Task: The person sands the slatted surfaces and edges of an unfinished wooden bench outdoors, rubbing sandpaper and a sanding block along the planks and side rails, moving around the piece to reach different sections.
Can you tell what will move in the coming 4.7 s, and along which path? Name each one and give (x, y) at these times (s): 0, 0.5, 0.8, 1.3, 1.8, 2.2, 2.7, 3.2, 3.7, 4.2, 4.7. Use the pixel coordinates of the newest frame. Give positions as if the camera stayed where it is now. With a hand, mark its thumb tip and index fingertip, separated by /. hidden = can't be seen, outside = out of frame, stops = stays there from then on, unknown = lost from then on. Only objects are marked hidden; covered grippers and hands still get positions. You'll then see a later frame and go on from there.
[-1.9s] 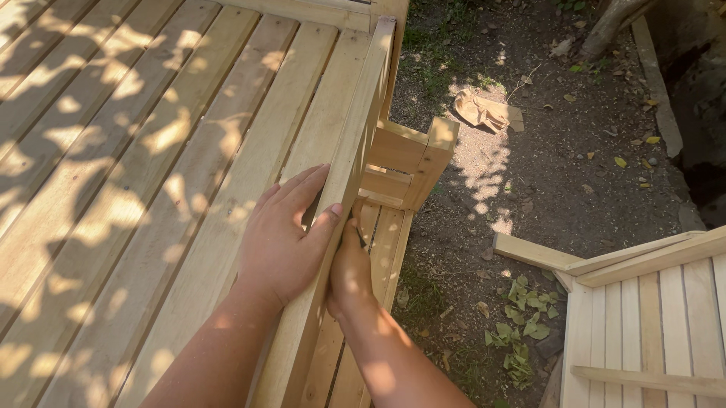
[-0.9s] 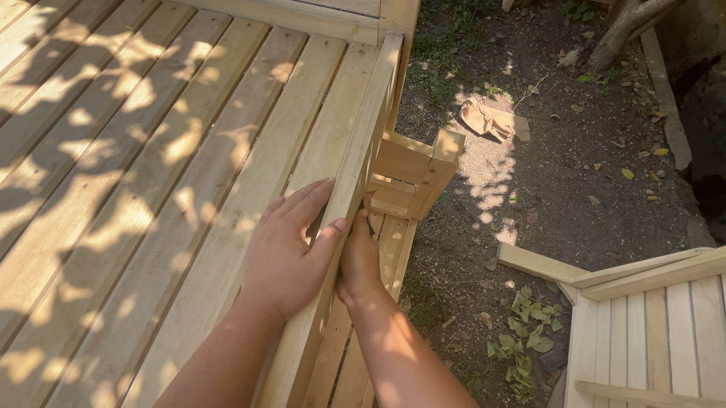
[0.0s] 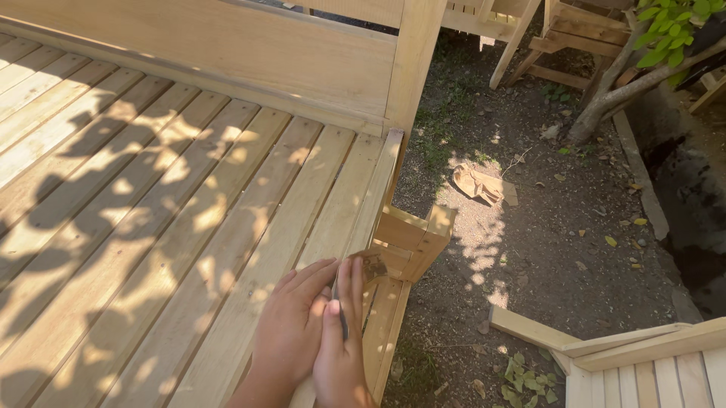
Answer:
folded sandpaper sheet: (363, 272) (359, 288) (372, 240) (328, 284) (305, 334) (316, 333) (330, 332) (362, 227) (376, 162) (314, 311) outside
left hand: (322, 292)/(336, 262) (308, 282)/(320, 259) (259, 339)/(275, 305) (247, 351)/(258, 307) (270, 333)/(269, 311) (337, 318)/(311, 294) (334, 332)/(313, 285) (365, 238)/(354, 207) (382, 167)/(382, 154) (308, 331)/(311, 324) outside
right hand: (336, 302)/(344, 264) (312, 336)/(329, 291) (328, 274)/(341, 235) (290, 342)/(295, 294) outside/(265, 361) (316, 308)/(345, 327) (337, 293)/(334, 314) (388, 267)/(383, 264) (400, 234)/(389, 229) (354, 251)/(345, 233) (348, 263)/(338, 247)

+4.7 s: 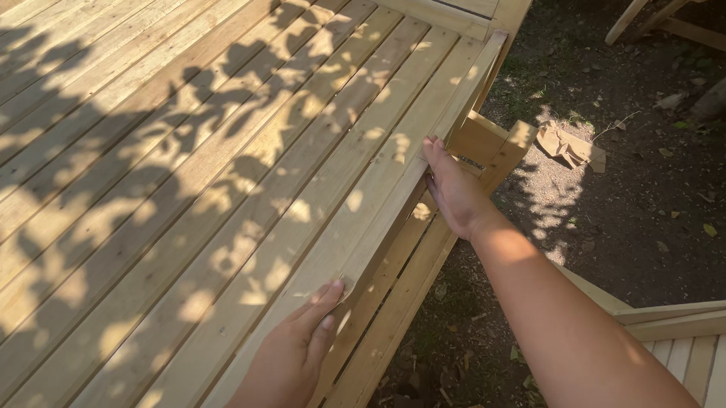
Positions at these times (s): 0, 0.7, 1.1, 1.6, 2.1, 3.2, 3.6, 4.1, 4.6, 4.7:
folded sandpaper sheet: (343, 288) (435, 130) (327, 314) (302, 368) (296, 362) (440, 133) (444, 130) (384, 220) (323, 328) (328, 317)
left hand: (331, 316)/(342, 279) (431, 137)/(438, 119) (309, 355)/(317, 307) (296, 391)/(280, 355) (300, 385)/(285, 358) (432, 164)/(420, 147) (422, 190)/(434, 130) (359, 276)/(367, 227) (301, 369)/(303, 313) (312, 351)/(308, 297)
right hand: (436, 142)/(426, 139) (483, 179)/(475, 174) (410, 204)/(408, 184) (383, 252)/(382, 252) (304, 374)/(321, 378) (447, 120)/(443, 136) (441, 128)/(426, 149) (385, 240)/(372, 251) (381, 307)/(374, 312) (389, 303)/(382, 307)

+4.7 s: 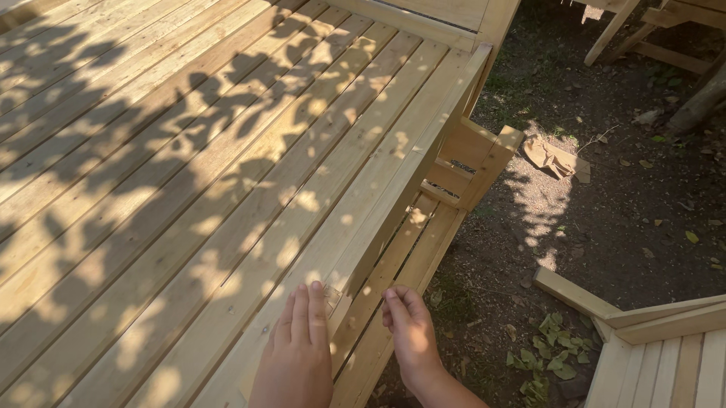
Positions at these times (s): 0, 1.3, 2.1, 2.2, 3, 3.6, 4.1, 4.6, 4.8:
folded sandpaper sheet: (332, 304) (323, 235) (371, 251) (397, 207) (361, 215) (322, 293) (298, 324) (289, 326) (281, 339)
left hand: (317, 337)/(313, 283) (365, 281)/(316, 226) (365, 288)/(364, 227) (396, 232)/(388, 182) (356, 230)/(351, 246) (334, 309)/(334, 277) (343, 331)/(349, 290) (333, 320)/(336, 279) (323, 344)/(330, 293)
right hand: (390, 293)/(382, 299) (351, 265)/(331, 253) (407, 257)/(396, 245) (428, 232)/(419, 218) (410, 203)/(409, 181) (358, 223)/(357, 192) (367, 217)/(366, 195) (375, 219)/(361, 207) (363, 223)/(352, 211)

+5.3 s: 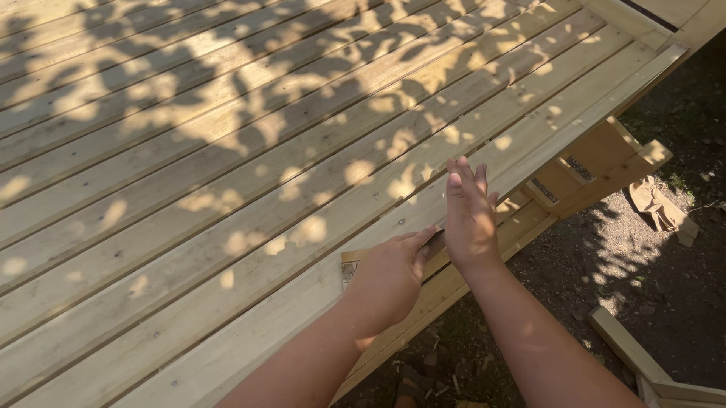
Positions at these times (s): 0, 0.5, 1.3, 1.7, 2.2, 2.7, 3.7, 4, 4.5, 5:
folded sandpaper sheet: (357, 266) (289, 323) (270, 349) outside (325, 291) outside outside (286, 308) outside (361, 278)
left hand: (420, 258)/(428, 237) (350, 321)/(358, 296) (337, 345)/(333, 299) outside (391, 303)/(385, 254) outside/(242, 369) outside (331, 334)/(366, 294) outside/(160, 350) (445, 250)/(415, 211)
right hand: (452, 177)/(448, 162) (407, 172)/(394, 157) (356, 192)/(355, 174) (338, 225)/(338, 186) (351, 179)/(328, 178) (312, 206)/(284, 208) (327, 221)/(311, 197) (375, 197)/(355, 173) (420, 213)/(388, 183) (467, 180)/(442, 161)

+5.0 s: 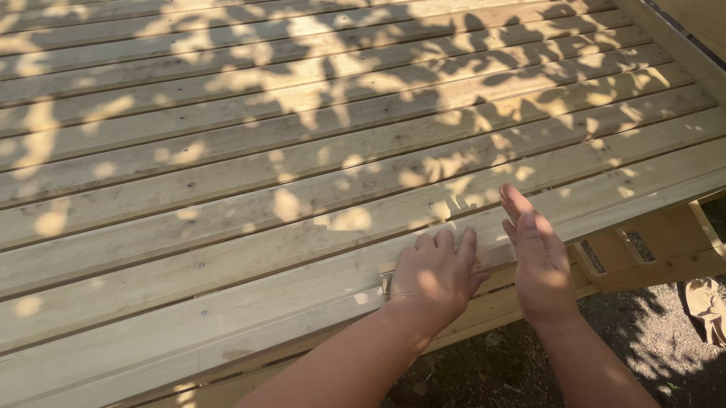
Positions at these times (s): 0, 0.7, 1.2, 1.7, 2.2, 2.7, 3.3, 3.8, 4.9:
folded sandpaper sheet: (391, 281) (413, 288) (145, 367) (466, 260) (644, 200) (586, 246) (424, 298) (550, 259) (609, 247)
left hand: (484, 279)/(463, 233) (416, 305)/(417, 255) (148, 357)/(171, 311) (521, 251)/(509, 214) (641, 206)/(625, 188) (583, 239)/(581, 227) (491, 233)/(498, 199) (495, 238)/(505, 200) (515, 220)/(527, 196)
right hand: (532, 216)/(509, 191) (431, 250)/(423, 217) (367, 265)/(367, 228) (566, 268)/(579, 240) (649, 283)/(666, 265) (508, 307)/(595, 253) (428, 288)/(459, 279) (550, 249)/(566, 243) (611, 235)/(578, 219)

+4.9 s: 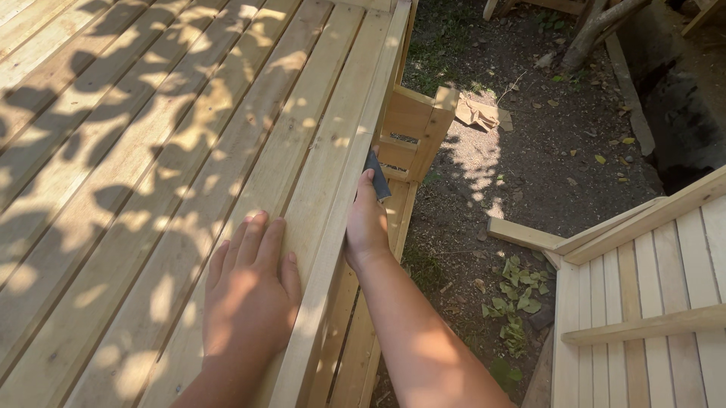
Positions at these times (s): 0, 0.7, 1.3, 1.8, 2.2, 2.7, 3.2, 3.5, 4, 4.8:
folded sandpaper sheet: (378, 178) (352, 278) (340, 327) (353, 269) (372, 207) (367, 206) (348, 253) (390, 135) outside (344, 290)
left hand: (288, 256)/(276, 221) (288, 254)/(275, 218) (287, 255)/(273, 218) (284, 260)/(272, 223) (284, 261)/(271, 224) (284, 260)/(273, 225) (285, 266)/(273, 229) (287, 266)/(275, 231) (287, 290)/(294, 262) (247, 390)/(269, 364)
right hand: (368, 172)/(342, 175) (343, 279)/(318, 272) (331, 317)/(318, 310) (347, 267)/(323, 270) (364, 200)/(335, 207) (359, 202)/(344, 190) (333, 250)/(346, 213) (381, 121)/(350, 124) (291, 400)/(318, 339) (336, 296)/(332, 257)

